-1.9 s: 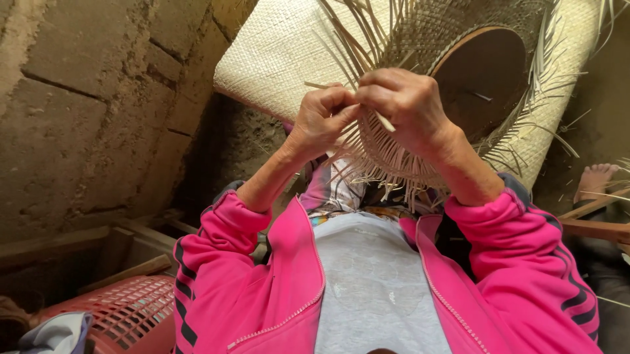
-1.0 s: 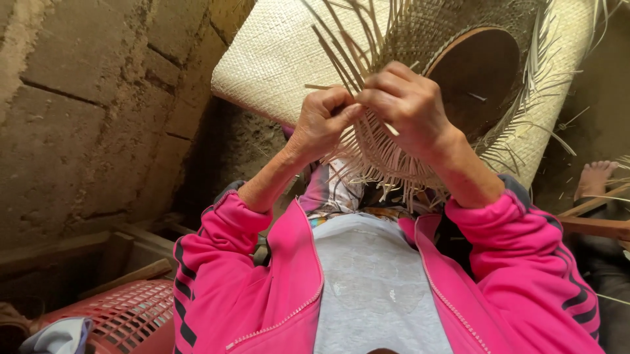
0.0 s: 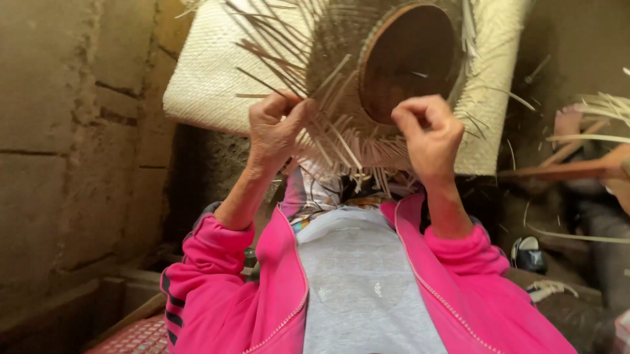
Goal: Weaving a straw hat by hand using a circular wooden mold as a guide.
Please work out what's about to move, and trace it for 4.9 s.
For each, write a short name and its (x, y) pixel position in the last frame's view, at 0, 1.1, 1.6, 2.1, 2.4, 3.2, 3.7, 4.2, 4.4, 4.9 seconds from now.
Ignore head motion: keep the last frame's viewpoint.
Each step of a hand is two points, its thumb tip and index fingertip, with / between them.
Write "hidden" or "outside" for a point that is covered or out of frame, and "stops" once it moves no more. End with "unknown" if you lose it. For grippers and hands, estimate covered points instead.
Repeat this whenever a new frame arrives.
left hand: (313, 103)/(310, 107) (329, 134)/(326, 133) (332, 133)/(330, 136) (325, 119)/(331, 129) (328, 121)/(324, 122) (328, 140)/(320, 133) (317, 132)/(314, 130) (317, 137)/(316, 129) (320, 134)/(316, 127) (320, 135)/(321, 131)
right hand: (396, 109)/(397, 108) (429, 64)/(427, 88) (367, 119)/(372, 126) (329, 142)/(328, 142) (326, 135)/(314, 130) (311, 158)/(327, 161) (314, 148)/(305, 145) (318, 143)/(330, 143) (323, 138)/(328, 137) (339, 94)/(346, 89)

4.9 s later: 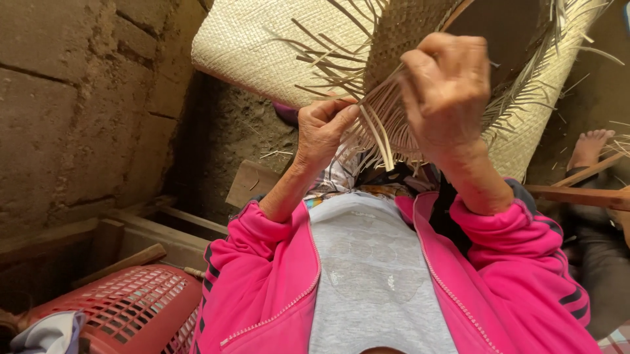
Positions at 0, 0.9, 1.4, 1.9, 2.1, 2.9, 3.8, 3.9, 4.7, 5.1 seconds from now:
left hand: (358, 108)/(360, 104) (360, 102)/(364, 97) (356, 103)/(361, 100) (361, 105)/(348, 121) (361, 105)/(359, 109) (368, 103)/(359, 117) (371, 96)/(368, 89) (372, 97)/(370, 91) (371, 94)/(358, 90) (364, 101)/(360, 95)
right hand: (399, 64)/(409, 59) (362, 119)/(366, 116) (362, 119)/(366, 117) (358, 81)/(355, 88) (360, 90)/(365, 91) (354, 79)/(351, 91) (381, 112)/(378, 120) (370, 120)/(367, 126) (367, 96)/(360, 91) (365, 109)/(369, 106)

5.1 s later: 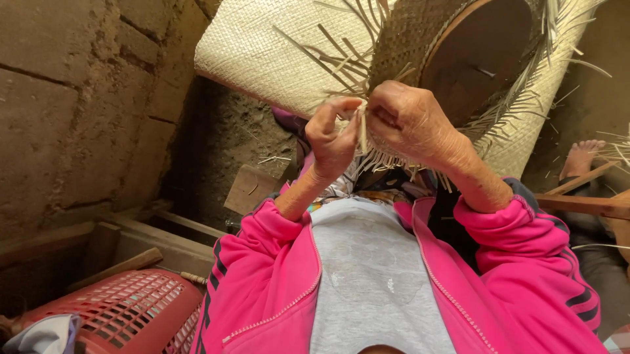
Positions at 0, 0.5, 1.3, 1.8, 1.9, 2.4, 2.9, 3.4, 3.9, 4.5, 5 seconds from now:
left hand: (364, 107)/(360, 101) (355, 109)/(349, 112) (359, 117)/(359, 108) (356, 114)/(358, 109) (359, 113)/(354, 116) (352, 111)/(360, 108) (360, 107)/(360, 109) (358, 106)/(363, 102) (368, 104)/(357, 118) (362, 104)/(367, 98) (363, 101)/(364, 100)
right hand: (365, 115)/(370, 112) (329, 146)/(324, 143) (353, 120)/(365, 124) (367, 99)/(372, 103) (372, 92)/(382, 97) (357, 105)/(346, 95) (361, 113)/(363, 111) (359, 102)/(357, 92) (360, 109)/(362, 106) (364, 94)/(358, 91) (372, 122)/(381, 130)

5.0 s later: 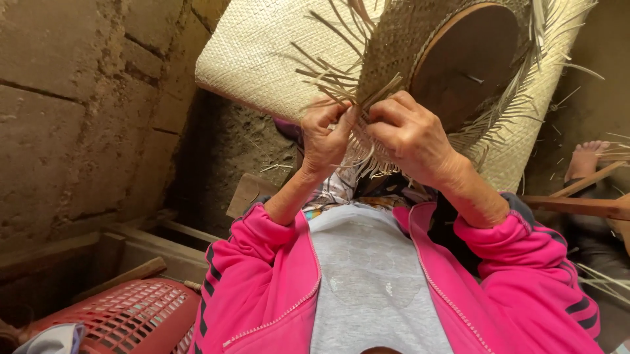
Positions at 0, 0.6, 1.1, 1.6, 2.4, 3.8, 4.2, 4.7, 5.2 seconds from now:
left hand: (357, 107)/(358, 106) (354, 103)/(347, 97) (364, 108)/(352, 107) (348, 96)/(347, 111) (351, 113)/(355, 109) (354, 110)/(350, 114) (354, 109)/(358, 102) (358, 106)/(345, 121) (358, 105)/(359, 103)
right hand: (366, 128)/(375, 135) (374, 128)/(365, 133) (362, 109)/(354, 98) (325, 145)/(324, 145) (354, 116)/(365, 124) (349, 102)/(347, 102) (351, 95)/(344, 89) (349, 85)/(343, 96) (354, 93)/(352, 92)

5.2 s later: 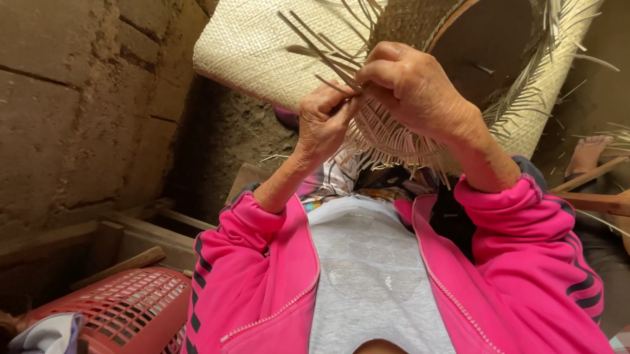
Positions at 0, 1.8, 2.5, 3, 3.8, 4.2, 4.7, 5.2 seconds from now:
partly woven straw hat on a round wooden mold: (453, 67) (458, 54) (451, 69) (450, 73) (449, 74) (455, 70) (451, 58) (450, 59)
left hand: (365, 96)/(365, 94) (372, 97)/(364, 104) (360, 90)/(359, 91) (363, 89)/(354, 81) (360, 100)/(352, 95) (361, 89)/(347, 101) (355, 97)/(348, 98) (354, 99)/(353, 93)

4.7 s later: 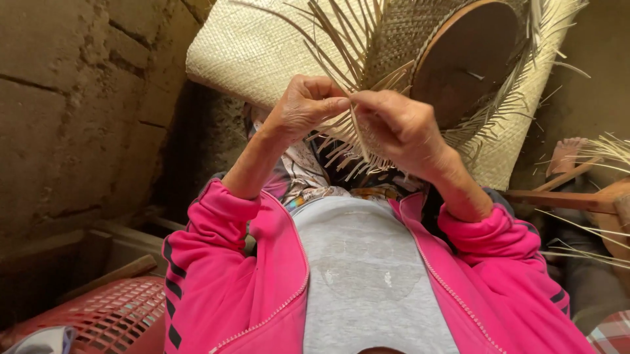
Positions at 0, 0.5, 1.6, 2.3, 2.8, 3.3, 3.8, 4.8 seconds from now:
left hand: (353, 107)/(346, 107) (353, 108)/(352, 103) (355, 105)/(352, 107) (353, 104)/(354, 97) (357, 105)/(353, 107) (359, 98)/(349, 111) (364, 99)/(349, 111) (362, 97)/(360, 102)
right hand: (359, 115)/(344, 100) (346, 110)/(359, 119) (411, 65)/(409, 65) (359, 117)/(354, 115) (348, 86)/(352, 87) (365, 108)/(362, 101) (360, 91)/(356, 89) (364, 114)/(361, 115)

